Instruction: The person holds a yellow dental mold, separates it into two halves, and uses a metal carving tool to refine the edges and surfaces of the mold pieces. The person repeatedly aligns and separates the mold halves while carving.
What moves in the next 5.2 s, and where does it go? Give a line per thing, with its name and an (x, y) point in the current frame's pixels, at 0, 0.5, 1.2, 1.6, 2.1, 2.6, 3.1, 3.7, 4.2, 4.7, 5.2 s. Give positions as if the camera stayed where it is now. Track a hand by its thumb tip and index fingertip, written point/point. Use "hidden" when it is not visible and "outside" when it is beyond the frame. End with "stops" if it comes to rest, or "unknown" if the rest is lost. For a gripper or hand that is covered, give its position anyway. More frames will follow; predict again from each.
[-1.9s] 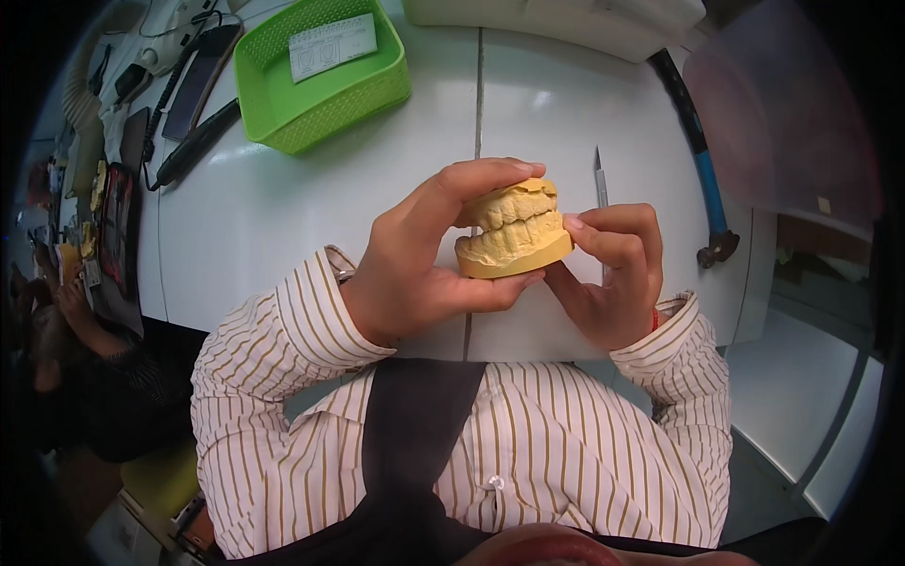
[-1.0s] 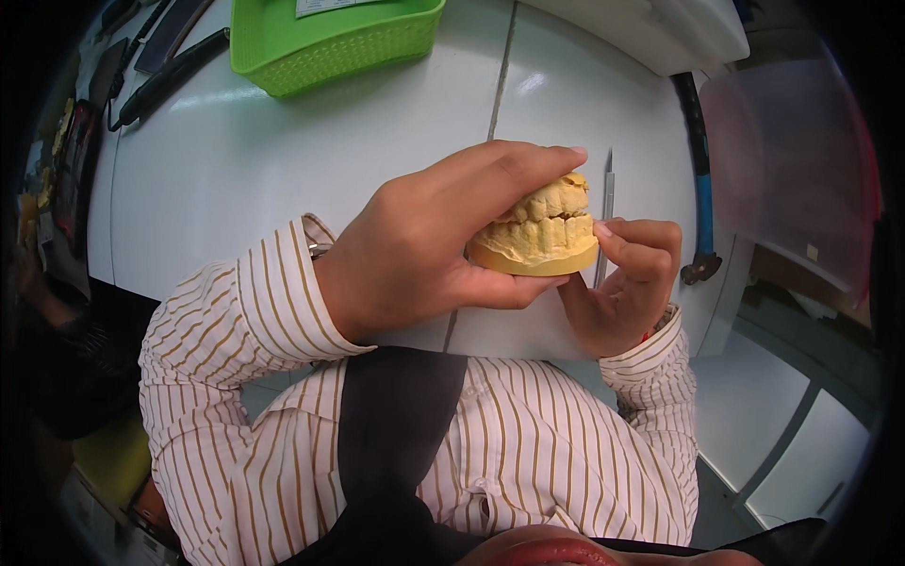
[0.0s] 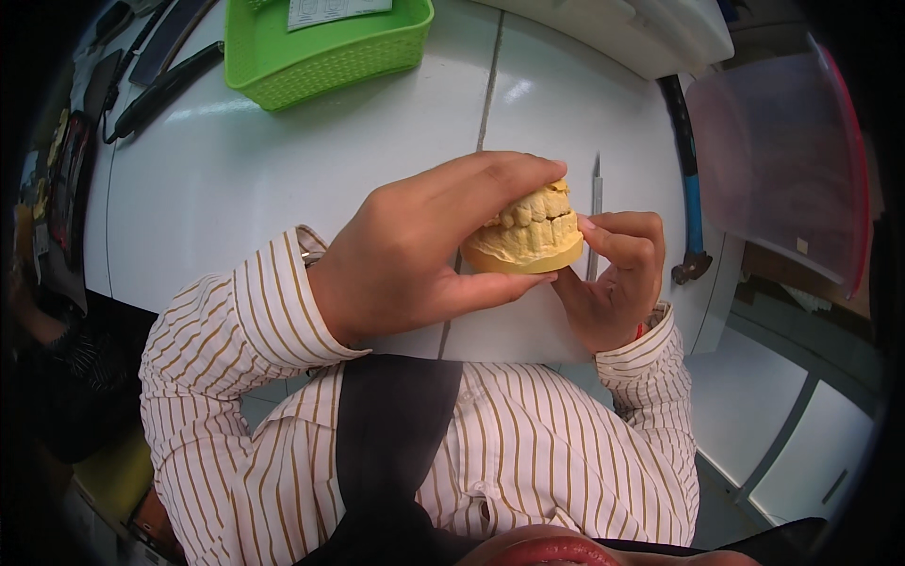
yellow horseshoe-shaped lower dental mold: (526, 245) (528, 270) (524, 222) (545, 204) (574, 206) (583, 241) (623, 211) (626, 142) (625, 135) (634, 139) (634, 144)
yellow full upper dental mold: (537, 205) (550, 233) (558, 189) (525, 191) (551, 200) (576, 217) (541, 167) (468, 105) (472, 114) (502, 120) (502, 120)
yellow partial upper dental mold: hidden hidden (514, 277) (514, 277) (514, 277) (514, 277) (514, 277) (514, 277) (514, 277) (514, 277) (507, 252)
left hand: (515, 273)/(567, 168) (506, 290)/(573, 195) (521, 267)/(545, 152) (508, 152)/(531, 145) (544, 184)/(538, 148) (545, 267)/(560, 126) (506, 131)/(524, 86) (469, 152)/(470, 59) (454, 157)/(462, 69) (468, 234)/(518, 94) (469, 294)/(513, 207)
right hand: (538, 251)/(577, 221) (530, 259)/(589, 215) (537, 238)/(572, 209) (557, 215)/(591, 157) (527, 260)/(610, 155) (519, 282)/(631, 208) (551, 269)/(652, 149) (692, 177)/(584, 120) (693, 167)/(585, 113) (696, 169)/(598, 121) (699, 174)/(591, 120)

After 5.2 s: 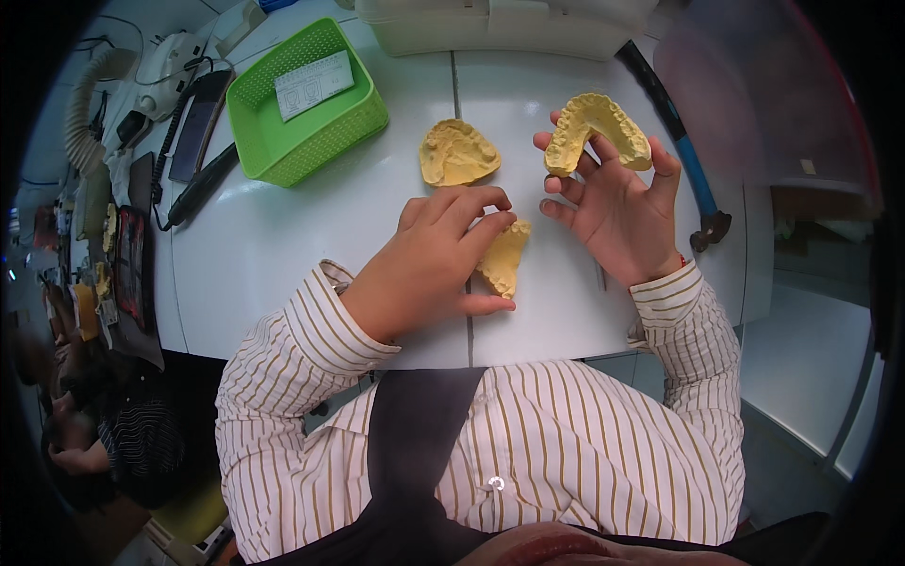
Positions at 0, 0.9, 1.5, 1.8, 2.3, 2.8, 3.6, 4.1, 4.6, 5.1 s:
yellow horseshoe-shaped lower dental mold: (595, 126) (595, 280) (585, 238) (600, 216) (536, 225) (543, 227) (542, 233) (529, 185) (533, 189) (542, 211)
yellow partial upper dental mold: (503, 258) (505, 230) (504, 202) (482, 188) (493, 205) (501, 219) (526, 225) (516, 185) (521, 185) (550, 202)
left hand: (495, 304)/(510, 218) (525, 304)/(518, 191) (476, 187)/(539, 179) (445, 171)/(505, 142) (493, 273)/(494, 137) (503, 306)/(513, 159) (510, 305)/(494, 158) (482, 208)/(470, 108) (492, 216)/(480, 110) (509, 252)/(494, 129)
right hand: (663, 129)/(555, 119) (567, 392)/(588, 220) (543, 340)/(582, 169) (541, 306)/(600, 155) (505, 288)/(553, 169) (507, 281)/(557, 193) (506, 284)/(562, 207) (511, 241)/(536, 149) (517, 235)/(536, 157) (526, 268)/(559, 165)

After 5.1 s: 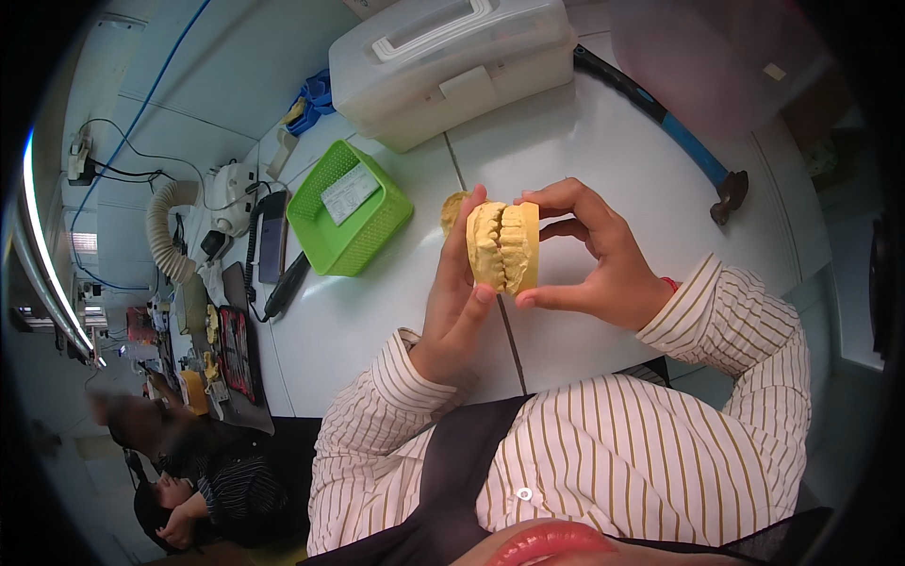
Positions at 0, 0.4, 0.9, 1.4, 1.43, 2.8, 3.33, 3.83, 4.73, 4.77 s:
yellow horseshoe-shaped lower dental mold: (519, 248) (519, 254) (528, 263) (539, 273) (540, 273) (505, 228) (515, 242) (519, 256) (533, 271) (531, 267)
yellow partial upper dental mold: (485, 245) (484, 254) (491, 263) (500, 270) (501, 270) (487, 198) (501, 215) (505, 229) (521, 237) (518, 234)
left hand: (491, 290)/(467, 195) (501, 302)/(465, 205) (509, 309)/(456, 215) (522, 323)/(458, 220) (523, 323)/(460, 220) (515, 247)/(479, 190) (513, 259)/(492, 207) (516, 275)/(502, 216) (541, 297)/(508, 237) (541, 296)/(508, 237)
right hand: (521, 298)/(522, 204) (527, 314)/(527, 209) (537, 334)/(531, 214) (543, 340)/(539, 223) (543, 339)/(539, 224) (524, 227)/(524, 180) (538, 237)/(514, 192) (544, 256)/(528, 205) (557, 278)/(537, 210) (558, 278)/(537, 210)

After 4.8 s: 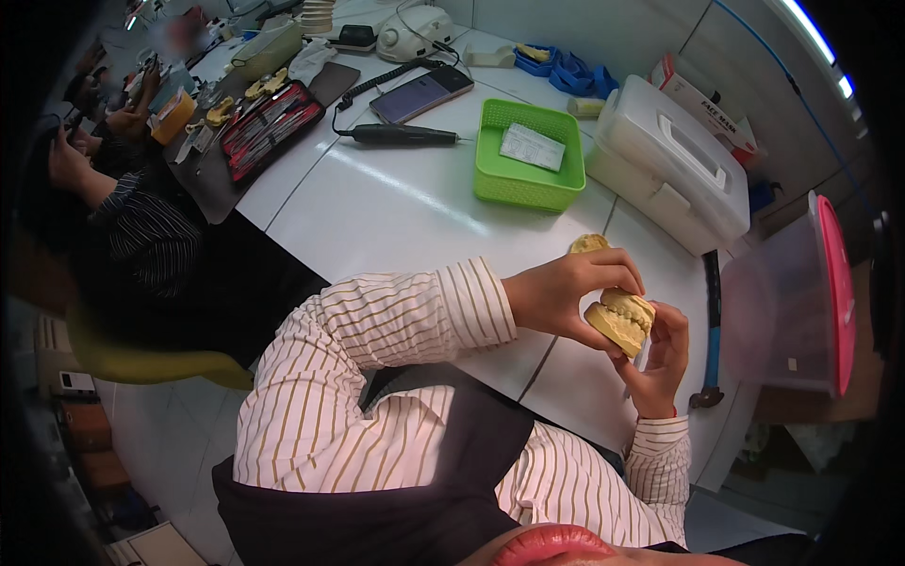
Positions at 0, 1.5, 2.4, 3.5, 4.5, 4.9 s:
yellow horseshoe-shaped lower dental mold: (615, 330) (623, 326) (636, 337) (620, 329) (613, 348) (613, 346)
yellow partial upper dental mold: (629, 306) (637, 306) (653, 313) (636, 310) (628, 328) (628, 327)
left hand: (610, 352)/(636, 304) (617, 346)/(651, 302) (616, 342)/(651, 333) (609, 345)/(649, 301) (600, 360)/(649, 320) (601, 355)/(650, 316)

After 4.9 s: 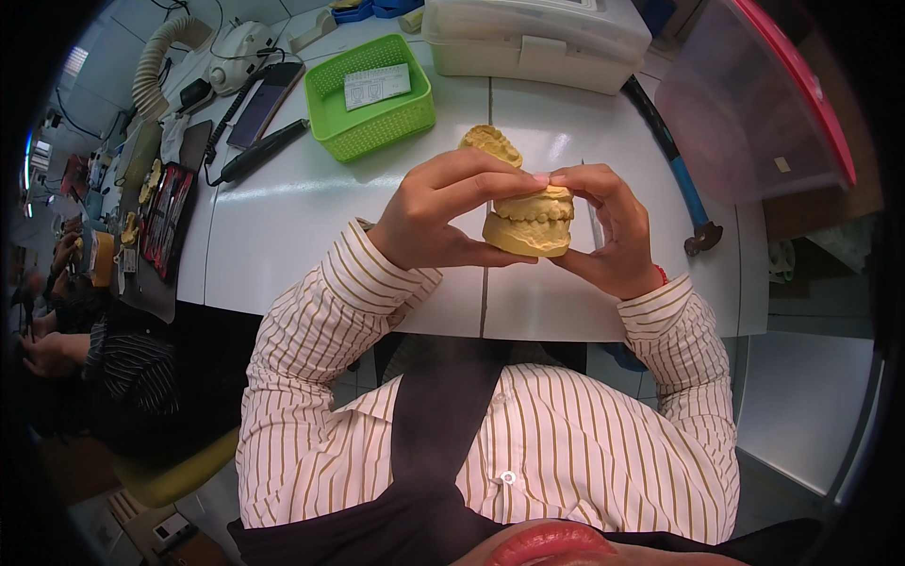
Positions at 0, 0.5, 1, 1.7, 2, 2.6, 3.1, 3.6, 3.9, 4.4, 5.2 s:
yellow horseshoe-shaped lower dental mold: (527, 235) (531, 210) (527, 204) (529, 207) (532, 210) (546, 164) (554, 170) (564, 174) (561, 175) (552, 168) (551, 167)
yellow partial upper dental mold: (534, 205) (536, 183) (532, 179) (529, 181) (532, 187) (541, 141) (556, 150) (565, 154) (564, 157) (555, 149) (553, 150)
green plastic basket with paper slip: (369, 98) (369, 98) (369, 98) (369, 98) (369, 98) (369, 98) (374, 121) (384, 143) (378, 140) (364, 133) (360, 128)
left hand: (522, 250)/(544, 180) (510, 221)/(534, 163) (508, 217)/(528, 164) (507, 218)/(523, 165) (505, 215)/(538, 170) (491, 173)/(493, 115) (347, 185)/(340, 175) (349, 223)/(347, 210) (351, 214)/(345, 191) (348, 194)/(350, 158) (364, 234)/(323, 193)
right hand: (540, 242)/(554, 180) (549, 219)/(554, 170) (544, 214)/(547, 167) (541, 217)/(541, 167) (553, 215)/(552, 169) (577, 173)/(555, 132) (582, 186)/(556, 145) (596, 192)/(560, 148) (595, 195)/(557, 154) (586, 188)/(560, 138) (616, 160)/(613, 162)

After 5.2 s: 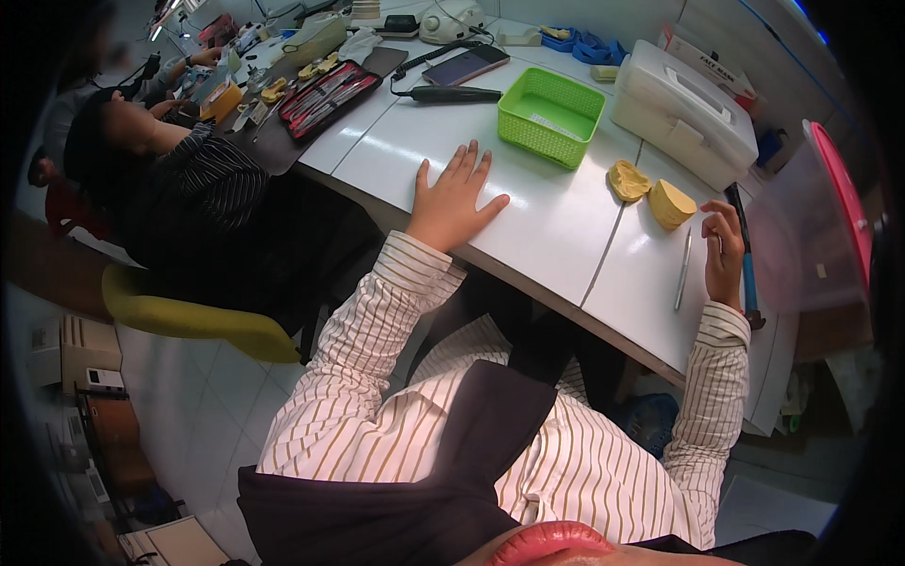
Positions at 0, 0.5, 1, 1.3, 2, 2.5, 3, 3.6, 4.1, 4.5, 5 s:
right hand: (709, 232)/(708, 232) (720, 233)/(713, 231) (713, 223)/(712, 224) (715, 229)/(718, 233) (715, 225)/(714, 224) (693, 227)/(705, 212) (664, 236)/(677, 189) (665, 231)/(673, 187) (678, 235)/(709, 187) (687, 265)/(702, 237) (701, 245)/(696, 245)

